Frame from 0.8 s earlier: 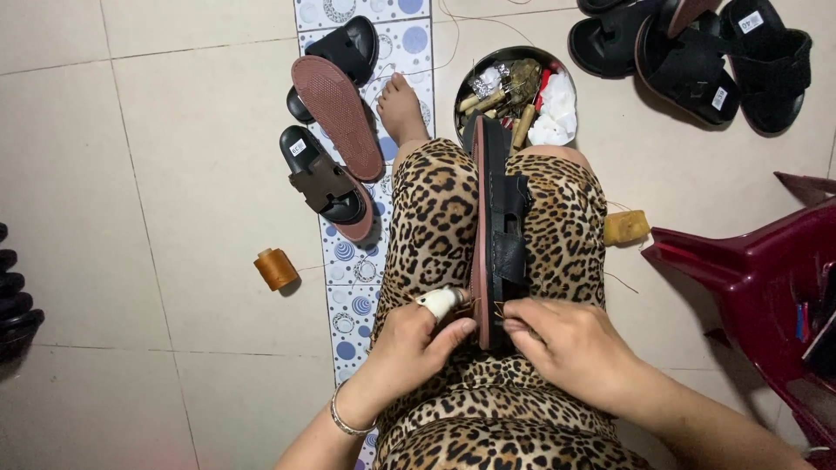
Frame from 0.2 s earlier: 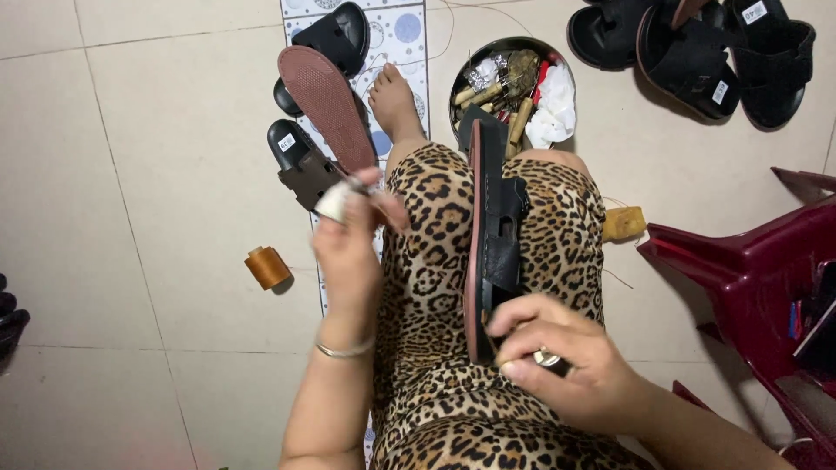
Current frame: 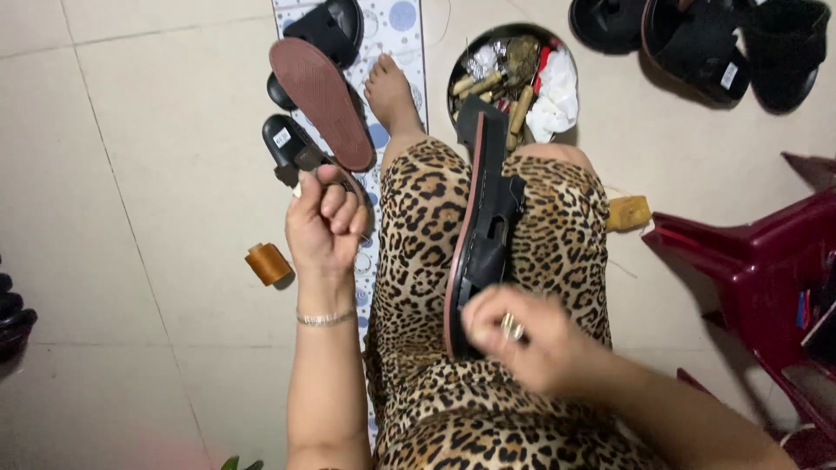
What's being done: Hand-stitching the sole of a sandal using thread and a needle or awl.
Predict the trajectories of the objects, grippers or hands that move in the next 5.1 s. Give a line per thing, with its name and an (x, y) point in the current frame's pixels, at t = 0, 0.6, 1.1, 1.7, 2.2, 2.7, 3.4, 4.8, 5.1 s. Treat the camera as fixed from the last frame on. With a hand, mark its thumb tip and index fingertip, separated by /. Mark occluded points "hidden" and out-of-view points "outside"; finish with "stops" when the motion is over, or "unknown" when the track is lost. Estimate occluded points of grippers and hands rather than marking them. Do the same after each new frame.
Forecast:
black sandal with reddish-brown sole: (481, 235) (492, 255) (479, 243) (489, 243) (484, 250) (492, 259) (495, 235) (489, 240) (489, 240)
stitching awl: (512, 329) (503, 323) (496, 319) (507, 316) (516, 314) (625, 332) (581, 328) (517, 335) (677, 243)
strand of orange thread: (451, 302) (499, 339) hidden hidden (473, 317) (514, 320) (513, 317) (420, 280) (503, 310)
left hand: (310, 174)/(339, 173) (523, 368)/(450, 295) (451, 335)/(406, 363) (488, 341)/(465, 345) (472, 322)/(479, 309) (428, 346)/(438, 331) (511, 348)/(501, 359) (337, 175)/(367, 181) (331, 223)/(302, 201)
right hand: (478, 344)/(479, 350) (553, 346)/(514, 298) (522, 344)/(463, 311) (500, 324)/(488, 316) (519, 331)/(520, 302) (601, 359)/(584, 292) (540, 332)/(533, 331) (485, 312)/(497, 319) (644, 252)/(663, 199)

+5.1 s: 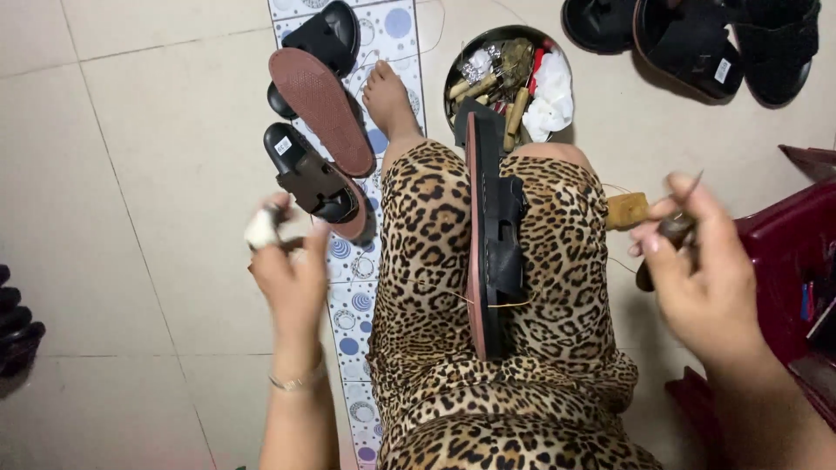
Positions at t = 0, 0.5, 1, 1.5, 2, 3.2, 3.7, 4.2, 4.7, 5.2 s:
black sandal with reddish-brown sole: (492, 235) (468, 228) (476, 230) (487, 240) (494, 240) (501, 250) (494, 239) stops
stitching awl: (671, 232) (514, 306) (503, 301) (501, 300) hidden (603, 331) (579, 323) (531, 331) (554, 315) (511, 321)
strand of orange thread: (503, 304) (449, 301) (458, 307) (469, 313) (490, 314) (435, 311) (448, 303) (461, 294) (506, 307) (416, 257)
left hand: (332, 224)/(303, 204) (448, 324)/(408, 349) (465, 330)/(430, 351) (489, 352)/(447, 338) (491, 333)/(497, 301) (346, 303)/(349, 282) (519, 320)/(506, 351) (487, 327)/(477, 323) (453, 322)/(481, 332) (317, 197)/(345, 183)
right hand: (639, 242)/(656, 190) (532, 324)/(480, 295) (520, 322)/(474, 290) (508, 309)/(496, 287) (548, 320)/(526, 298) (576, 338)/(567, 350) (561, 297)/(548, 310) (500, 326)/(491, 305) (527, 304)/(530, 304) (488, 305)/(494, 305)

